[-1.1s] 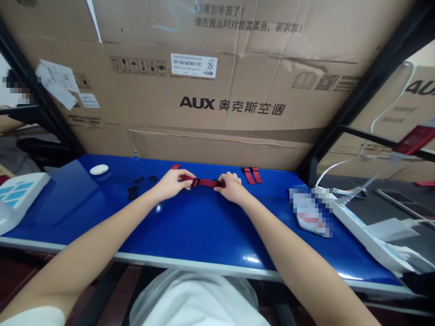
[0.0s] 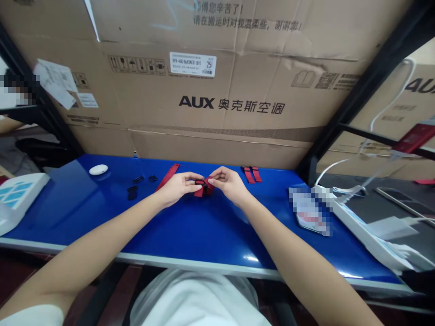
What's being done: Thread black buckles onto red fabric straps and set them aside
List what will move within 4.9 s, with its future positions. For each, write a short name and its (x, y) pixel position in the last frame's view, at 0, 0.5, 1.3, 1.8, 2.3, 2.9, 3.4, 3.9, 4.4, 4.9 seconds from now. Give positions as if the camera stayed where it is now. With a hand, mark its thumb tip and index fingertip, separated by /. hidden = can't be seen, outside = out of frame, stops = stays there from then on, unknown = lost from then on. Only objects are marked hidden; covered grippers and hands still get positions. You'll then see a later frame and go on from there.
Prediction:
left hand: (203, 187)/(203, 178) (204, 190)/(202, 182) (204, 186)/(201, 184) (205, 193)/(204, 179) (206, 195)/(207, 185) (206, 192)/(203, 182) (205, 189)/(199, 179) (203, 189)/(200, 187) (212, 199)/(216, 199) (206, 197)/(204, 183)
right hand: (208, 181)/(212, 177) (207, 185)/(211, 183) (204, 188)/(209, 187) (206, 184)/(213, 184) (208, 190)/(212, 184) (207, 189)/(205, 178) (208, 188)/(206, 179) (215, 197)/(212, 191) (218, 194)/(220, 180) unknown

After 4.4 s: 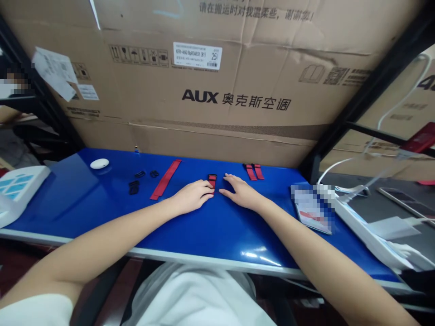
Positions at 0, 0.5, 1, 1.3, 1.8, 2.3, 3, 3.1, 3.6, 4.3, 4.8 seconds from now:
red fabric strap: (212, 183) (210, 181) (210, 181) (210, 181) (210, 181) (210, 181) (244, 167) (248, 172) stops
red fabric strap: (167, 179) (167, 179) (167, 179) (167, 179) (167, 179) (167, 179) (180, 166) (198, 171) (213, 191) (233, 191) (215, 188)
black plastic slider buckle: (154, 174) (154, 174) (154, 174) (154, 174) (154, 174) (154, 174) (154, 174) (154, 174) (156, 170) (159, 165) (207, 185)
left hand: (214, 195)/(218, 195) (208, 193)/(206, 180) (207, 193)/(203, 180) (206, 193)/(204, 179) (207, 193)/(203, 179) (195, 178)/(188, 172) (176, 175)/(179, 174) (189, 180)/(193, 181) (170, 165)/(167, 167) (167, 170)/(162, 166) (208, 185)/(206, 180)

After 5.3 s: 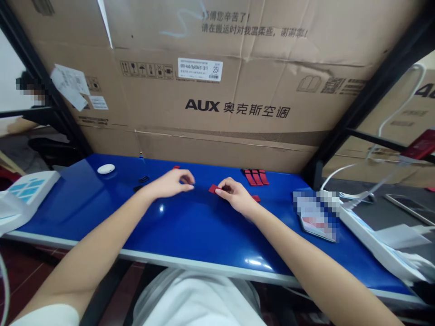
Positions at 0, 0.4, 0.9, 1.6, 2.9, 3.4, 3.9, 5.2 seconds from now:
red fabric strap: (215, 190) (221, 184) (215, 191) (216, 191) (214, 194) (217, 190) (212, 186) (218, 201)
black plastic buckle: (137, 190) (137, 190) (191, 179) (209, 190) hidden (207, 189) (199, 184) hidden
left hand: (192, 188)/(190, 184) (142, 190)/(137, 186) (193, 177)/(194, 173) (211, 188)/(214, 184) (212, 192)/(216, 190) (208, 188)/(208, 182) (197, 182)/(195, 182) (217, 197)/(216, 194)
right hand: (215, 190)/(219, 191) (221, 184)/(226, 187) (216, 188)/(219, 191) (216, 189)/(218, 192) (215, 193)/(220, 195) (228, 190)/(227, 185) (225, 190)/(227, 188) (216, 201)/(220, 200)

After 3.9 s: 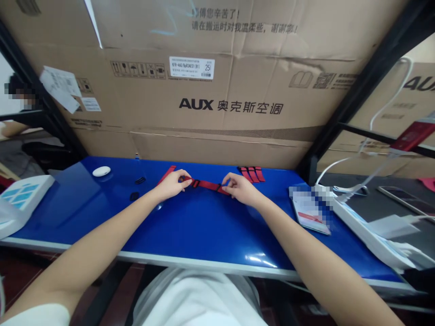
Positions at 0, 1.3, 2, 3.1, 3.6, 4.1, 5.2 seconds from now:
red fabric strap: (207, 185) (212, 200) (206, 190) (210, 186) (214, 189) (211, 188) (205, 183)
black plastic buckle: (195, 183) hidden (211, 190) (215, 186) (217, 188) (219, 189) (205, 177)
left hand: (194, 181)/(191, 181) (213, 196)/(212, 192) (212, 200)/(213, 188) (207, 192)/(205, 182) (210, 188)/(205, 184) (205, 186)/(201, 183) (207, 193)/(210, 190)
right hand: (222, 188)/(224, 186) (212, 199)/(216, 199) (213, 193)/(218, 187) (213, 193)/(212, 184) (211, 195)/(207, 185) (216, 194)/(211, 186) (215, 195)/(216, 182)

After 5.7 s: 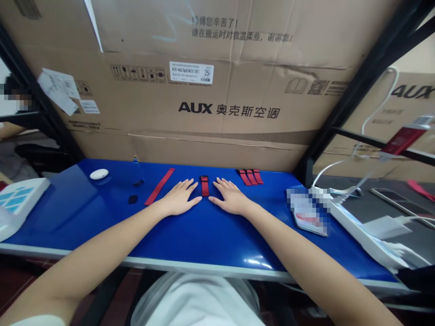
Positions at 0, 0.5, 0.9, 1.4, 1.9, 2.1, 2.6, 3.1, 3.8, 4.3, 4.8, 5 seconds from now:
red fabric strap: (205, 187) (205, 187) (205, 187) (205, 187) (205, 187) (207, 180) (238, 173) stops
red fabric strap: (160, 186) (160, 186) (160, 186) (160, 186) (160, 186) (162, 183) (206, 191) (209, 200) (211, 193) (211, 195) (206, 198) (209, 195)
black plastic buckle: (204, 178) (204, 178) (204, 178) (204, 178) (204, 178) (205, 177) (234, 171) stops
black plastic slider buckle: (139, 183) (139, 183) (139, 183) (139, 183) (139, 183) (139, 183) (139, 183) (137, 184) (198, 188) (202, 195) hidden hidden
black plastic buckle: (133, 199) (133, 199) (133, 199) (133, 199) (133, 199) (133, 199) (133, 199) (133, 199) (133, 199) (133, 199) (133, 199) (141, 196)

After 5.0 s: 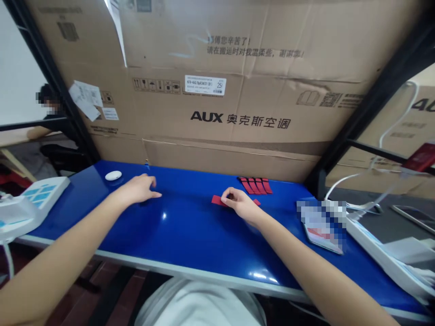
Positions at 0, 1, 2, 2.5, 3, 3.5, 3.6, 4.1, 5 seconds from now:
red fabric strap: (220, 201) (224, 196) (222, 198) (223, 195) (223, 193) (220, 192) (219, 192) (220, 191) (216, 186)
black plastic buckle: (153, 198) (208, 178) (217, 188) (217, 185) (217, 182) (216, 183) (215, 183) (211, 183) (211, 184)
left hand: (164, 196)/(159, 190) (213, 179)/(210, 180) (213, 189)/(216, 193) (213, 186)/(220, 180) (215, 181)/(216, 177) (217, 183)/(215, 178) (217, 183)/(216, 178) (211, 180)/(210, 176) (213, 177)/(206, 177)
right hand: (221, 198)/(224, 200) (217, 184)/(220, 184) (224, 189)/(226, 189) (222, 186)/(224, 187) (216, 182)/(224, 182) (216, 186)/(217, 184) (217, 186)/(218, 184) (223, 203)/(232, 194) (218, 181)/(217, 188)

